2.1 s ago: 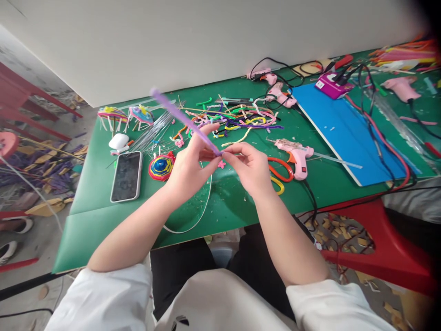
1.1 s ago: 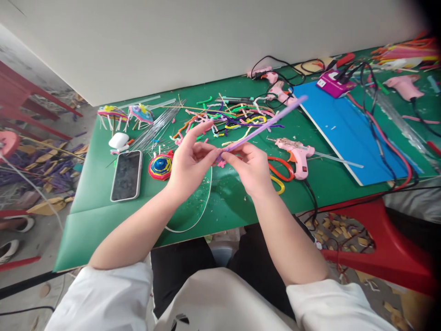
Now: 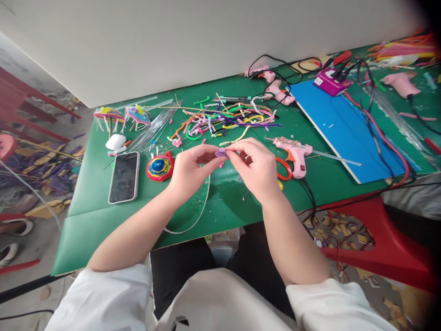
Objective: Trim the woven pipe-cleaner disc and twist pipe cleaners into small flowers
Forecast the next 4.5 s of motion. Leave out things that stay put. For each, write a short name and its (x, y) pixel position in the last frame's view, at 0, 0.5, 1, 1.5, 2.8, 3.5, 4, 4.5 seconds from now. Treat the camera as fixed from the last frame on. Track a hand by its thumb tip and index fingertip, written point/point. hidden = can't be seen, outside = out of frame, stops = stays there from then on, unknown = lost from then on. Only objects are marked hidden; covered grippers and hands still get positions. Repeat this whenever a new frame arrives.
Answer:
purple pipe cleaner flower: (221, 153) (225, 156) (223, 151) (219, 156) (225, 131) (234, 112) (234, 117) (242, 128)
left hand: (227, 160)/(224, 153) (223, 156)/(221, 154) (222, 156)/(223, 151) (219, 150)/(218, 153) (212, 163)/(220, 149) (221, 160)/(213, 137) (218, 159)/(222, 153) (216, 156)/(219, 153)

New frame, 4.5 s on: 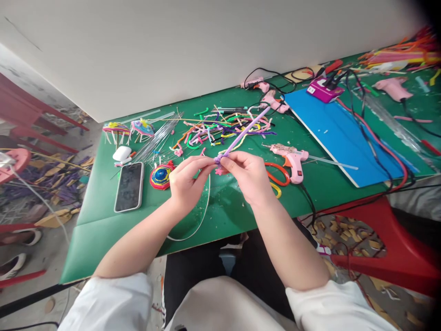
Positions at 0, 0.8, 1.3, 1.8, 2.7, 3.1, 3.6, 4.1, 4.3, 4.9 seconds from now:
purple pipe cleaner flower: (236, 140) (244, 137) (240, 136) (233, 133) (229, 130) (190, 150) (182, 151) (196, 158) (209, 172) (215, 175)
scissors with red and yellow handles: (273, 176) (273, 176) (273, 176) (273, 176) (273, 176) (252, 173) (255, 176) (236, 213) (237, 217) (231, 231)
left hand: (213, 166)/(216, 163) (215, 165)/(214, 163) (216, 165)/(216, 164) (213, 158)/(214, 161) (215, 163)/(214, 163) (189, 179)/(188, 176) (177, 187)/(181, 183) (178, 201)/(182, 201) (183, 208)/(185, 207) (186, 216)/(189, 214)
right hand: (220, 158)/(217, 160) (218, 157)/(218, 162) (219, 156)/(217, 158) (218, 156)/(215, 162) (216, 160)/(212, 161) (249, 174)/(251, 165) (261, 190)/(269, 177) (241, 243)/(237, 204) (242, 245)/(235, 212) (235, 241)/(221, 224)

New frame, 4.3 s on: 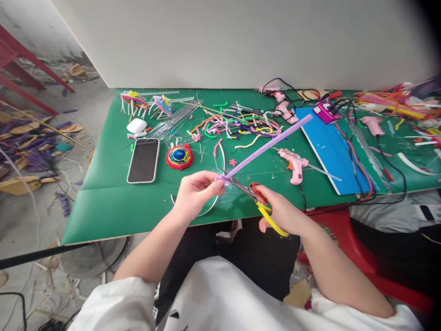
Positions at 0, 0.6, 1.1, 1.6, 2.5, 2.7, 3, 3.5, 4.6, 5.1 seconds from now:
purple pipe cleaner flower: (255, 154) (258, 158) (275, 161) (282, 179) (313, 222) (313, 223) (301, 183) (232, 178) (252, 145) (265, 134)
scissors with red and yellow handles: (258, 200) (257, 208) (260, 214) (262, 219) (260, 220) (261, 222) (262, 218) (270, 180) (305, 166) (305, 166)
left hand: (225, 181)/(223, 182) (224, 189)/(227, 189) (224, 194)/(229, 196) (223, 202)/(230, 204) (225, 217)/(235, 216) (227, 218)/(236, 217) (228, 209)/(238, 210) (230, 179)/(231, 176) (248, 147)/(250, 145) (265, 140)/(266, 134)
right hand: (254, 224)/(250, 197) (253, 218)/(239, 205) (251, 228)/(246, 211) (257, 227)/(250, 220) (251, 253)/(264, 219) (249, 251)/(264, 220) (243, 237)/(262, 219) (257, 187)/(264, 184) (253, 144)/(250, 148) (270, 133)/(263, 137)

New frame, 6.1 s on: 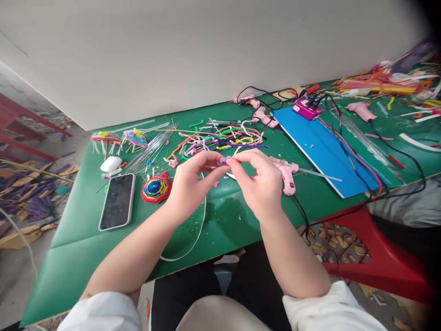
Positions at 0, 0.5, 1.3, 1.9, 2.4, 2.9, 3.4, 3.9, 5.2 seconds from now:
left hand: (225, 167)/(225, 163) (224, 166)/(222, 163) (226, 171)/(221, 153) (222, 175)/(222, 143) (221, 175)/(224, 145) (214, 169)/(220, 142) (216, 167)/(211, 145) (217, 168)/(212, 147) (216, 160)/(217, 163)
right hand: (231, 161)/(229, 165) (229, 162)/(228, 165) (226, 166)/(225, 166) (225, 166)/(222, 167) (221, 166)/(221, 170) (221, 166)/(221, 163) (222, 166)/(220, 167) (221, 168)/(219, 170) (218, 164)/(217, 166)

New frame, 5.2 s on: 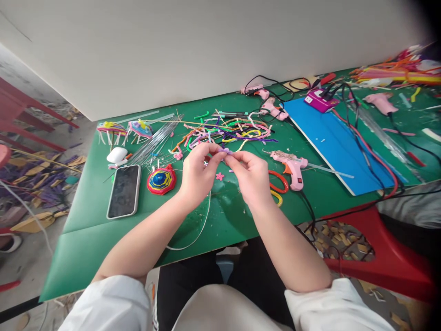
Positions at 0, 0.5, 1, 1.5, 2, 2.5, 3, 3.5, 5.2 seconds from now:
purple pipe cleaner flower: (227, 152) (228, 151) (227, 154) (225, 158) (227, 156) (226, 195) (224, 196) hidden (225, 190)
left hand: (223, 152)/(224, 155) (231, 154)/(227, 154) (231, 164)/(226, 135) (226, 166)/(226, 137) (228, 164)/(229, 146) (225, 194)/(228, 185) (205, 211)/(206, 206) (173, 222)/(178, 216) (120, 216)/(112, 204)
right hand: (225, 156)/(224, 158) (233, 153)/(230, 155) (230, 153)/(229, 157) (225, 159)/(225, 160) (226, 158)/(224, 158) (248, 154)/(241, 160) (237, 198)/(225, 195) (234, 208)/(221, 200) unknown

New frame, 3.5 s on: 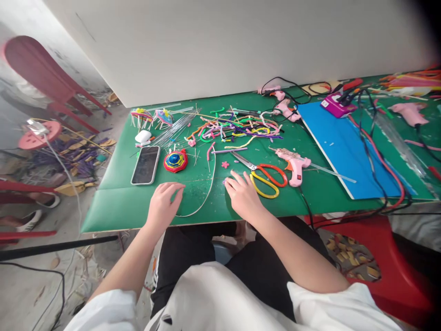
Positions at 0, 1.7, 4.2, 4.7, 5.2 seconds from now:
left hand: (181, 191)/(185, 188) (141, 182)/(136, 172) unknown

